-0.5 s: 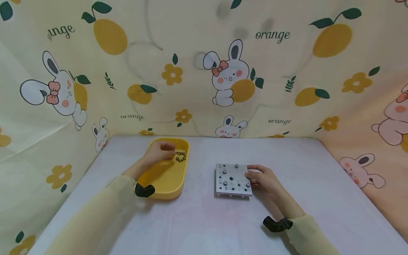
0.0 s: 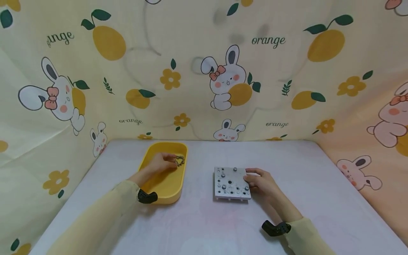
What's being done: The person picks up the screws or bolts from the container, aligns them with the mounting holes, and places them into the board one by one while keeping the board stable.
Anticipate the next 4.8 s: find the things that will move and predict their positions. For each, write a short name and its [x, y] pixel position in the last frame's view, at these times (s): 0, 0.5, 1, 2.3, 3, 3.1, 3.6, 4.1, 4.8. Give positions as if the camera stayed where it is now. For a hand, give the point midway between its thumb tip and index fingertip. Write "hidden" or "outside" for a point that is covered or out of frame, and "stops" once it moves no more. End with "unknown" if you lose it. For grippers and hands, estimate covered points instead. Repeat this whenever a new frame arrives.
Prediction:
small metal screw: hidden hidden [181, 167] [229, 179] [230, 178] [231, 178] [230, 179] stops
left hand: [180, 162] [186, 170] [186, 168] [235, 177] [236, 178] [236, 178] [235, 178] [236, 180] [227, 161]

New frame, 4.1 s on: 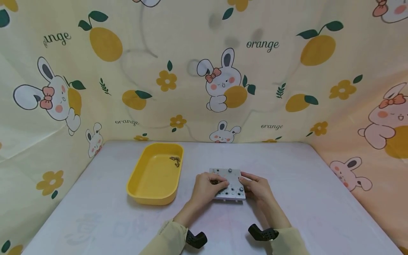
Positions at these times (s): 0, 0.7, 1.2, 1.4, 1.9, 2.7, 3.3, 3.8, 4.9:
small metal screw: hidden hidden hidden hidden hidden hidden [180, 168] [185, 149] [215, 179]
left hand: [231, 181] [222, 162] [174, 160] [177, 156] [181, 162] [183, 171] [183, 171] [190, 151] [220, 179]

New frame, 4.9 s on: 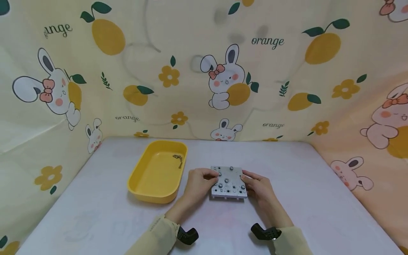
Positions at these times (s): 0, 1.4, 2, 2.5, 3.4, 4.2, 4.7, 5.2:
small metal screw: hidden hidden hidden hidden [183, 168] [190, 144] [220, 166] [218, 174]
left hand: [222, 177] [191, 138] [181, 154] [189, 166] [189, 167] [196, 147] [224, 165] [222, 173]

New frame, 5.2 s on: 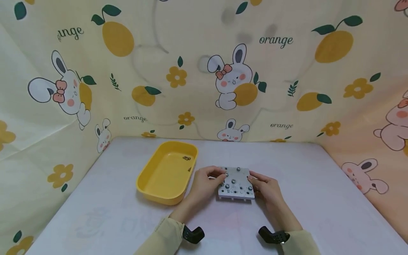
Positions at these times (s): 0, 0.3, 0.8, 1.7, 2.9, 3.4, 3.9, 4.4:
small metal screw: [224, 175] [224, 180] [225, 186] [224, 190] stops
left hand: [229, 174] [229, 179] [229, 186] [228, 190] [187, 150] [194, 167] [195, 172] [195, 162]

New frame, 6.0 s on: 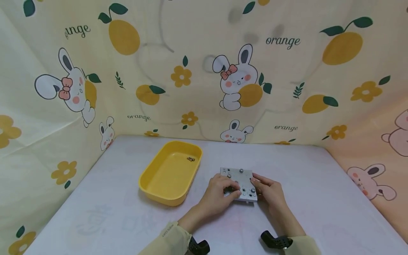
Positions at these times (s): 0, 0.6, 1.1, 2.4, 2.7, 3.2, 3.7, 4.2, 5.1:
small metal screw: hidden hidden hidden hidden hidden hidden [194, 166] [193, 146] [245, 188]
left hand: [245, 191] [244, 193] [244, 190] [198, 137] [192, 152] [195, 162] [198, 169] [200, 147] [250, 187]

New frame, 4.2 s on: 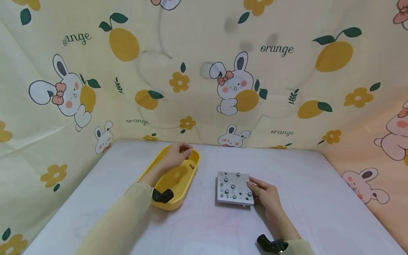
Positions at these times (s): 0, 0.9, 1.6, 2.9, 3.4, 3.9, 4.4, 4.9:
small metal screw: [191, 149] [242, 191] [242, 191] [240, 193] [240, 193] [240, 193] [240, 193] hidden
small metal screw: [191, 166] [191, 166] [191, 166] [191, 166] [191, 166] [193, 169] [188, 149] hidden
left hand: [197, 151] [246, 190] [247, 190] [191, 149] [196, 165] [197, 169] [195, 150] unknown

